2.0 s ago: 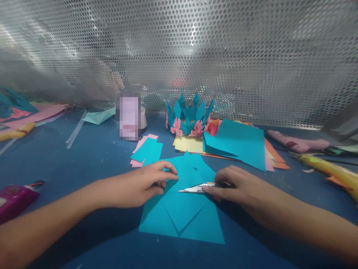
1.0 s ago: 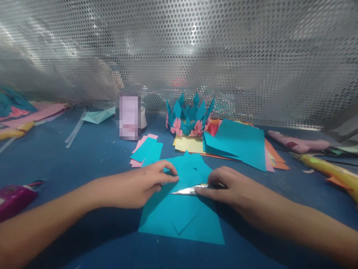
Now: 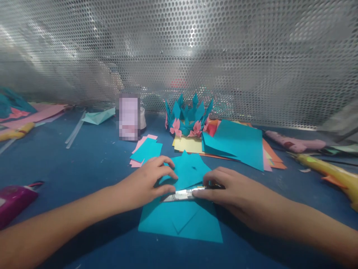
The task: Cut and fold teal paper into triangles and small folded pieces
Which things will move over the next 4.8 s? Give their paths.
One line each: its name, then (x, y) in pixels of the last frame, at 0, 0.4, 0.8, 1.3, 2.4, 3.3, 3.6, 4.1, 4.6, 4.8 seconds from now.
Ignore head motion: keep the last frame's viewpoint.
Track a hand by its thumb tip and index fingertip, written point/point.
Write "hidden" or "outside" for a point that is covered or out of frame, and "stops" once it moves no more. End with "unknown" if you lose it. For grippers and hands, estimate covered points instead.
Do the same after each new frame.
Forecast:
yellow utility knife: (207, 191) (207, 193) (210, 191) (210, 191) (218, 157) (227, 159) stops
teal paper square: (181, 205) (181, 205) (181, 205) (181, 205) (191, 187) (192, 185) (193, 187) (194, 185) stops
folded teal paper triangle: (192, 172) (192, 168) (194, 162) (213, 145) stops
small teal paper piece: (178, 169) (176, 172) (175, 170) (163, 147) (155, 158) stops
left hand: (174, 187)/(177, 182) (173, 185)/(177, 166) (173, 175)/(176, 165) (155, 151)/(157, 141) (173, 183)/(173, 165) (168, 183)/(189, 185) (177, 190)/(192, 193) (184, 198)/(188, 186) (190, 236)/(197, 195) (192, 239)/(200, 199)
right hand: (219, 195)/(192, 193) (215, 185)/(199, 175) (214, 187)/(198, 177) (227, 154)/(224, 137) (223, 164)/(219, 160) (215, 175)/(206, 167) (214, 173)/(204, 167) (217, 182)/(204, 182) (213, 173)/(202, 167) (213, 175)/(202, 172)

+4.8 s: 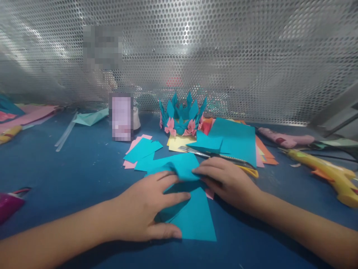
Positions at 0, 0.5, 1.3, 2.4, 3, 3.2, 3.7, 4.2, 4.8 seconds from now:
left hand: (182, 241)/(190, 199) (180, 226)/(175, 202) (169, 195)/(171, 195) (168, 203)/(181, 201) (167, 205)/(180, 203) (167, 207)/(180, 204) (167, 209)/(181, 203) stops
right hand: (204, 174)/(194, 171) (205, 191)/(191, 186) (208, 198)/(190, 192) (207, 203)/(186, 199) (208, 207)/(187, 201) stops

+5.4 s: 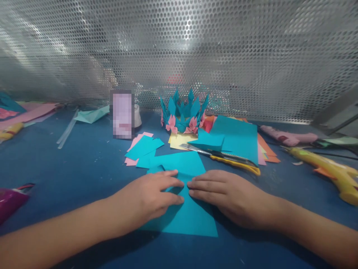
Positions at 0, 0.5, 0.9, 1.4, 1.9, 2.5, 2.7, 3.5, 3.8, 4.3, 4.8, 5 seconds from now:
teal paper square: (186, 185) (189, 184) (191, 182) (194, 184) (212, 183) (210, 205) (211, 205) (211, 203) stops
left hand: (169, 198)/(181, 203) (168, 196)/(181, 198) (168, 197)/(182, 199) (179, 196)/(181, 198) (210, 160)/(205, 159) (198, 155)/(194, 164) (196, 154)/(191, 165) (193, 148)/(190, 155) (192, 148)/(186, 155) (196, 153)/(187, 160) (196, 154)/(185, 159) (191, 147)/(184, 156)
right hand: (210, 199)/(188, 196) (219, 191)/(204, 193) (217, 173)/(209, 181) (209, 181)/(204, 173) (220, 159)/(215, 157) (206, 184)/(217, 192) (206, 181)/(216, 191) (208, 178)/(220, 190) stops

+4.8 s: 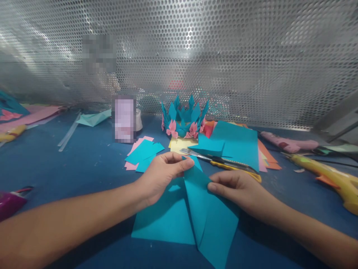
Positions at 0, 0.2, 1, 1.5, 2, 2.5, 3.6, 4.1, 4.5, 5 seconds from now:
teal paper square: (210, 211) (209, 210) (209, 209) (208, 209) (209, 210) (208, 205) (208, 198) (209, 195) (211, 192) (215, 186)
left hand: (196, 160)/(185, 165) (191, 153)/(184, 162) (196, 160)/(190, 165) (190, 153)/(194, 157) (189, 155)/(186, 154) (180, 142)/(178, 145) (194, 164)/(197, 155) (197, 173)/(200, 150) (200, 184)/(203, 149) (204, 189)/(195, 142)
right hand: (206, 185)/(222, 197) (206, 185)/(222, 197) (206, 185)/(219, 196) (206, 183)/(218, 196) (206, 185)/(221, 198) (208, 182)/(219, 194) (209, 178)/(214, 190) (211, 173)/(212, 183) (213, 172)/(209, 175) (218, 167)/(215, 172)

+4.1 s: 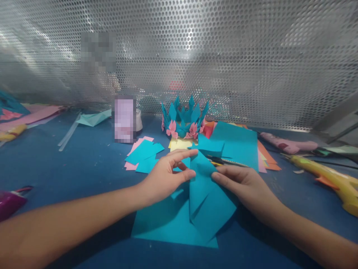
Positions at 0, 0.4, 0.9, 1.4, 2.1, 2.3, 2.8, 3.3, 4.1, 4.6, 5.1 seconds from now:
teal paper square: (209, 196) (211, 193) (215, 187) (219, 175) (213, 183) (216, 179) (218, 158) (196, 191) (189, 196) (184, 194) (183, 194)
left hand: (197, 173)/(200, 151) (200, 185)/(203, 150) (203, 190)/(195, 142) (202, 186)/(203, 180) (203, 186)/(190, 171) (206, 189)/(196, 166) (183, 148)/(183, 149) (181, 172)/(187, 169) (176, 171)/(186, 179) (171, 177)/(167, 182) (160, 177)/(163, 181)
right hand: (210, 174)/(211, 184) (213, 173)/(208, 176) (217, 168)/(214, 173) (223, 162)/(223, 166) (218, 167)/(218, 174) (220, 165)/(220, 171) (236, 170)/(226, 167) (221, 196)/(198, 189) (206, 228)/(192, 188) (204, 226)/(195, 189) (204, 222)/(196, 187)

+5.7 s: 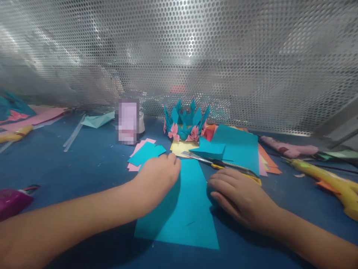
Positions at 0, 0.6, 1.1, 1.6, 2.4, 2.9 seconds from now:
teal paper square: (186, 196) (190, 198) (186, 200) (185, 190) (189, 188) (184, 189)
left hand: (165, 175)/(172, 174) (182, 173)/(185, 178) (183, 175)/(188, 178) (194, 181)/(183, 186) (187, 185)/(182, 184) (184, 183)/(181, 182)
right hand: (213, 192)/(208, 191) (217, 191)/(200, 187) (210, 201)/(200, 202) (203, 186)/(210, 199) (206, 184)/(200, 184) (206, 200)/(185, 196)

